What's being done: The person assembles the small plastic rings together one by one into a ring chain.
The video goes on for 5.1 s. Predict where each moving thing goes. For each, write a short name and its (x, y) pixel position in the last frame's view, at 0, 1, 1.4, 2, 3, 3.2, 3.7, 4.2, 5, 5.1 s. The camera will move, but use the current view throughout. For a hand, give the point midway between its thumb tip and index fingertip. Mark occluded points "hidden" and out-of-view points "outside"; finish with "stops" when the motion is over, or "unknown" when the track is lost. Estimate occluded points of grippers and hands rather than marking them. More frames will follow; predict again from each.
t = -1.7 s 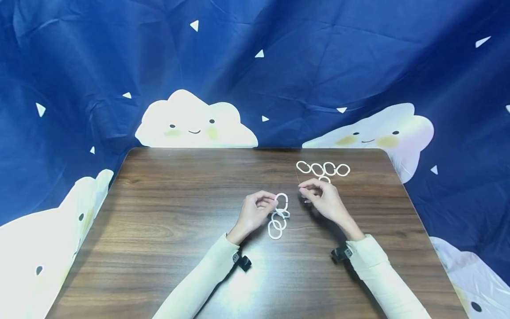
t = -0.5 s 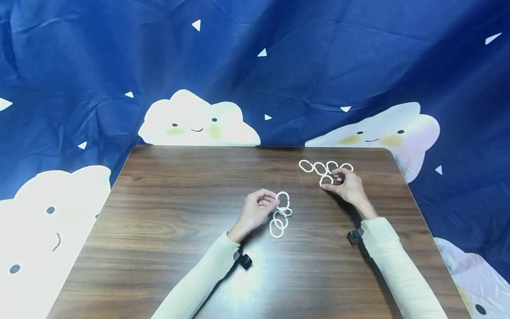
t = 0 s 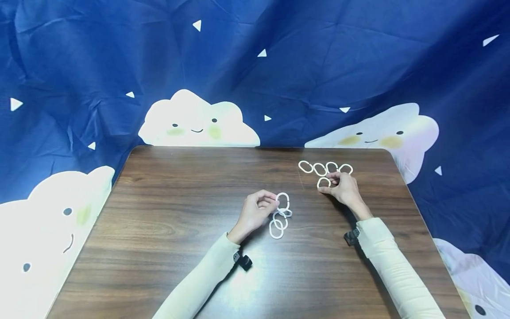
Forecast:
white plastic ring: (324, 184) (318, 191) (312, 195) (301, 196) (289, 196) (289, 196) (287, 196) (288, 196) (283, 198) (284, 196)
right hand: (328, 182) (330, 186) (323, 190) (311, 191) (299, 193) (299, 193) (298, 194) stops

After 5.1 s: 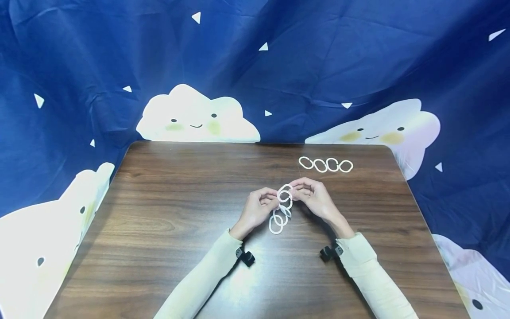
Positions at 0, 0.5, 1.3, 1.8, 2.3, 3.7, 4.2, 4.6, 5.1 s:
white plastic ring: (346, 166) (346, 166) (346, 166) (346, 166) (346, 166) (347, 167) (346, 173) (338, 180) (319, 180)
left hand: (285, 198) (287, 196) (288, 184) stops
right hand: (296, 188) (298, 180) (298, 180) (300, 178) (325, 171) (352, 164) (350, 171) (347, 172) (328, 174)

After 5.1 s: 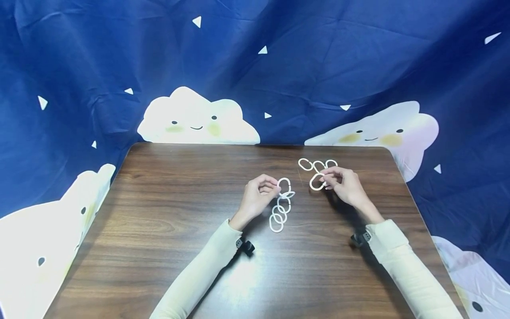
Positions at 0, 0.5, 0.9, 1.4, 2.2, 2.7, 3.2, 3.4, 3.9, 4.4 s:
white plastic ring: (318, 182) (308, 183) (302, 180) (297, 181) (291, 183) (291, 183) (287, 185) (288, 182) (288, 178) (289, 176)
right hand: (327, 175) (318, 176) (313, 174) (307, 176) (301, 178) (299, 179) (298, 180) (298, 176) (298, 172) (299, 169)

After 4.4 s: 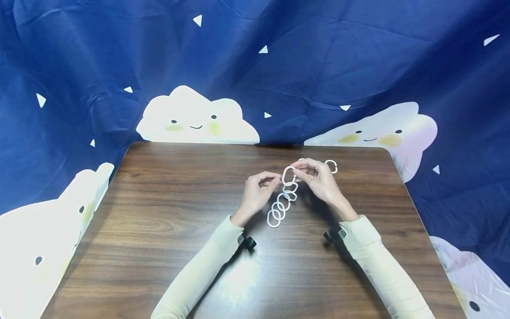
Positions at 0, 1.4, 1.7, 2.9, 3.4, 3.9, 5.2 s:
white plastic ring: (331, 166) (331, 166) (331, 166) (335, 172) (333, 179) (321, 188) (304, 178)
right hand: (298, 169) (323, 163) (333, 163) (336, 170) (339, 172) (328, 180) (316, 171)

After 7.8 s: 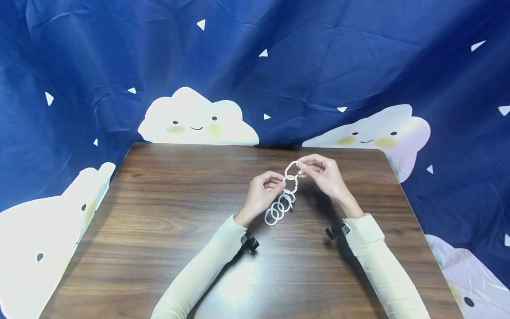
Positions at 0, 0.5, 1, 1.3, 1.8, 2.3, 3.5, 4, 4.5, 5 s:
white plastic ring: (317, 167) (317, 167) (317, 167) (317, 167) (317, 167) (317, 167) (317, 167) (317, 177) (315, 183) (307, 175)
left hand: (291, 182) (289, 179) (290, 168) (293, 168) (294, 170) (294, 169) (292, 169) stops
right hand: (305, 164) (303, 164) (304, 164) (303, 164) (303, 163) (317, 157) (321, 164) (321, 174) (323, 176) (319, 170)

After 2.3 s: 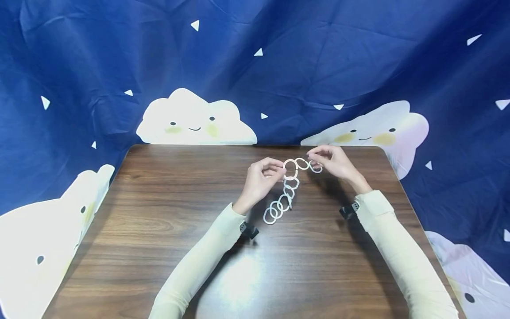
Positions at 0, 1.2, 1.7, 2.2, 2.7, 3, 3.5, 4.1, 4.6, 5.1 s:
white plastic ring: (316, 166) (315, 166) (315, 175) (313, 182) (304, 173) (304, 169) (299, 166) (292, 166) stops
right hand: (315, 156) (319, 163) (319, 172) (322, 175) (317, 168) (318, 165) (312, 162) (306, 162) (304, 161) (304, 158)

